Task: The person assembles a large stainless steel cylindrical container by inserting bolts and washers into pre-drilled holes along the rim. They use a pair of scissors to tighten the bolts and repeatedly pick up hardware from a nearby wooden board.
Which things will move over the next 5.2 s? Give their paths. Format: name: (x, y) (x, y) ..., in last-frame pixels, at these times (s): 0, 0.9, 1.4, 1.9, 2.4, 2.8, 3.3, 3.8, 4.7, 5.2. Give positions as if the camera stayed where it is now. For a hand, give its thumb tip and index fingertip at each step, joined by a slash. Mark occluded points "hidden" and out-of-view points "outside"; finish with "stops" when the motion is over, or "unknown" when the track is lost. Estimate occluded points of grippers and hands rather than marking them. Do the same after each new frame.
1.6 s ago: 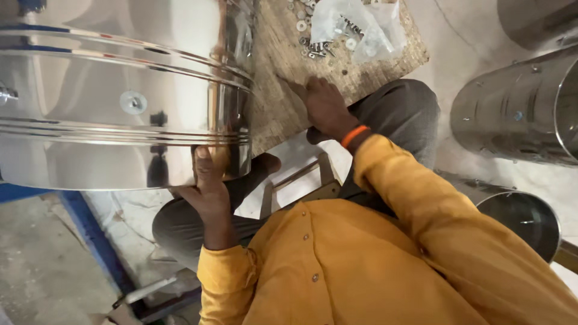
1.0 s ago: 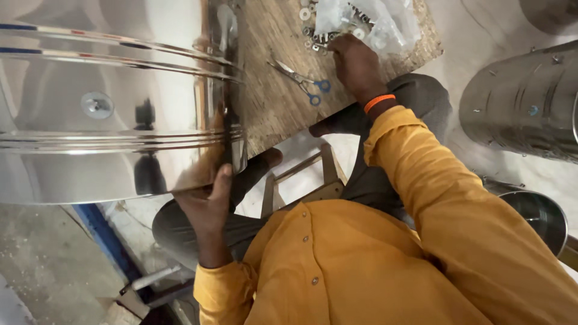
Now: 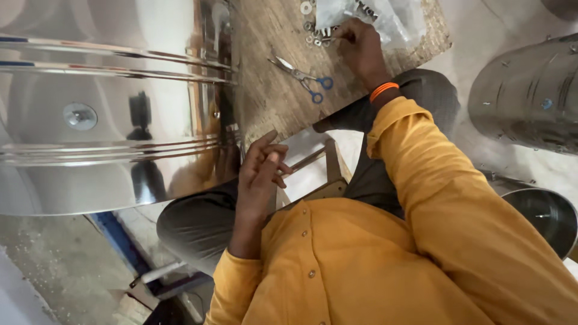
large whitish washer: (306, 7) (306, 7) (306, 48) (306, 85) (307, 121) (300, 143) (304, 153) (297, 140) (300, 143) (312, 141)
clear plastic bag of hardware: (372, 16) (371, 14) (383, 22) stops
left hand: (275, 156)/(275, 135) (317, 146)/(319, 140) (311, 156)/(314, 150) (307, 160)/(313, 154) (307, 142)/(306, 130) (301, 142)/(302, 145) (303, 150)/(308, 149) (295, 142)/(297, 136) (295, 148)/(301, 135) (313, 149)/(310, 139)
right hand: (335, 41)/(335, 38) (404, 33)/(398, 23) (313, 32)/(306, 25) unknown

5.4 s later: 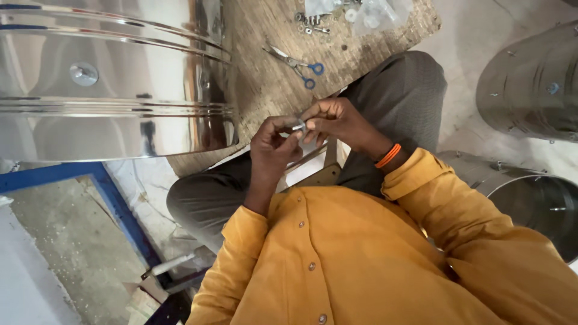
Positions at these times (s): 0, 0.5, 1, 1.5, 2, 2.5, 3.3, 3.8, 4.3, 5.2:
large whitish washer: (303, 127) (384, 37) (390, 35) (397, 37) (422, 34) (421, 35) (430, 34) (438, 34) (448, 32) (448, 33)
small steel bolt: (298, 127) (385, 34) (390, 35) (398, 37) (425, 34) (424, 35) (432, 35) (440, 35) (453, 32) (451, 34)
clear plastic bag of hardware: (363, 11) (363, 11) (363, 11) (363, 11) (363, 11) (361, 7) outside outside outside outside
metal washer with screw: hidden hidden hidden hidden hidden hidden hidden hidden (349, 9) (358, 0)
left hand: (299, 133)/(295, 122) (303, 81)/(303, 69) (293, 36)/(287, 20) (306, 31)/(311, 18) (326, 21)/(334, 1) (364, 50)/(372, 41) (348, 28)/outside unknown
right hand: (310, 122)/(303, 122) (390, 41)/(387, 39) (393, 41)/(392, 36) (400, 40)/(398, 41) (423, 39)/(422, 43) (422, 42)/(422, 44) (433, 38)/(430, 43) (437, 40)/(437, 40) (445, 40)/(446, 41) (446, 39)/(448, 40)

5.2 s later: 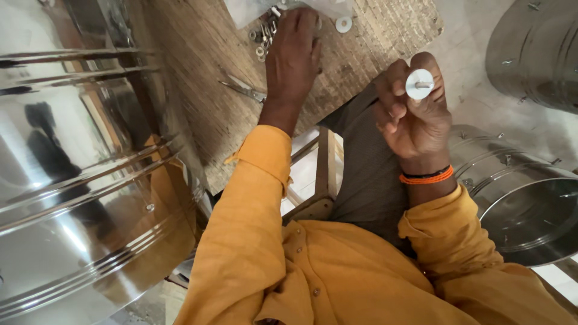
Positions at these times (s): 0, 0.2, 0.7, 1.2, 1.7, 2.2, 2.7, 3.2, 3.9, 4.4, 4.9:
large stainless steel cylinder: (81, 162) (81, 162) (81, 162) (81, 162) (27, 140) (21, 144) (14, 126) (4, 86) (19, 71) (30, 46) (27, 50)
large whitish washer: (419, 84) (417, 86) (411, 82) (320, 98) (133, 163) (108, 171) (102, 175) (108, 176) hidden hidden hidden
small steel bolt: (423, 85) (420, 87) (414, 83) (321, 98) (126, 165) (104, 171) (105, 173) (113, 174) (119, 170) (126, 164) (122, 162)
left hand: (318, 42)/(312, 17) (320, 35)/(316, 19) (317, 21)/(316, 14) (293, 214)/(283, 207) (111, 209)/(106, 198) (116, 152)/(117, 146) (132, 149)/(132, 151) (135, 142)/(142, 141) (151, 137)/(160, 122) (164, 115)/(173, 99) (158, 115)/(172, 107)
right hand: (417, 93)/(419, 91) (415, 96)/(415, 93) (410, 91)/(409, 90) (329, 101)/(328, 91) (141, 163)/(136, 155) (119, 175)/(107, 166) (113, 179)/(98, 166) (117, 181)/(107, 167) (112, 179)/(151, 168) (122, 170)/(158, 161) (119, 167)/(156, 173)

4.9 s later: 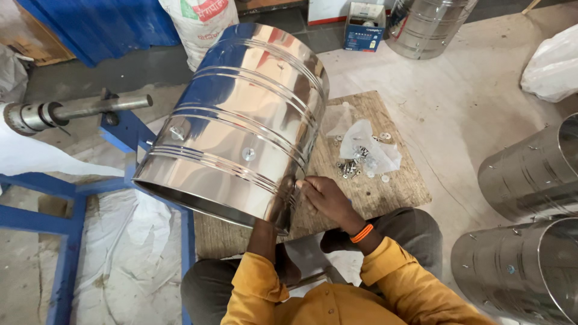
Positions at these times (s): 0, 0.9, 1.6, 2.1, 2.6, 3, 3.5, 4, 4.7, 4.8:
large stainless steel cylinder: (239, 125) (242, 124) (241, 129) (241, 125) (243, 125) (241, 123) (243, 130) (240, 136) stops
blue-handled scissors: (350, 199) (350, 199) (350, 199) (350, 199) (311, 189) (308, 185) (307, 191) stops
right hand: (299, 185)/(307, 199) (304, 186)/(308, 192) (301, 187)/(309, 194) (302, 181)/(305, 198) (311, 193)/(309, 178) (305, 190)/(311, 179) (305, 196)/(309, 185) (298, 190)/(306, 192) (302, 199)/(307, 187) (301, 194)/(308, 197)

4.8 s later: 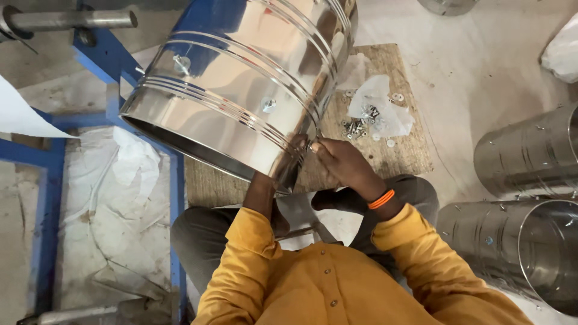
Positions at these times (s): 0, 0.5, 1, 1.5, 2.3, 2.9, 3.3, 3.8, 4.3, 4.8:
right hand: (313, 147)/(320, 151) (316, 158)/(325, 154) (314, 155)/(324, 144) (309, 157)/(321, 145) (311, 151)/(317, 153) (309, 152)/(316, 151) (309, 145)/(310, 155) (309, 150)/(320, 150) (307, 156)/(307, 144) (306, 145)/(305, 156)

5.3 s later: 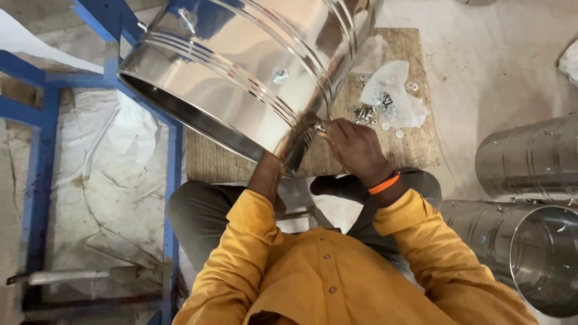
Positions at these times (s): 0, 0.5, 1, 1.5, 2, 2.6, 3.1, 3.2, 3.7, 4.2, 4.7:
large stainless steel cylinder: (256, 47) (255, 45) (254, 46) (247, 40) (250, 53) (257, 50) (229, 65) (219, 67) (200, 83) (204, 90) (203, 92)
blue-handled scissors: (322, 128) (325, 124) (338, 133) stops
large whitish washer: hidden hidden (315, 119) (287, 94) (227, 44) (248, 48) (225, 73) (213, 77) (172, 98) (175, 99) (178, 99)
small steel bolt: (318, 126) (320, 123) (319, 120) (287, 95) (226, 44) (247, 47) (222, 72) (211, 76) (168, 98) (170, 100) (173, 100)
clear plastic bag of hardware: (393, 95) (393, 95) (393, 95) (393, 95) (393, 95) (393, 95) (393, 95) (393, 95) (393, 95) (413, 103) (412, 103)
left hand: (306, 120)/(313, 119) (316, 120)/(321, 115) (290, 176)/(288, 142) (282, 150)/(271, 131) (232, 115)/(231, 110) (251, 100)/(224, 81) (283, 193)/(271, 182) (270, 193)/(263, 188) (250, 192)/(248, 187) stops
right hand: (326, 135)/(324, 121) (324, 124)/(335, 130) (351, 145)/(343, 143) (390, 307)/(365, 291) (392, 314)/(367, 298) (403, 234)/(385, 222) (388, 144)/(387, 139) (387, 133)/(385, 125) (384, 114)/(387, 109) (409, 116)/(412, 106) (402, 112)/(403, 107)

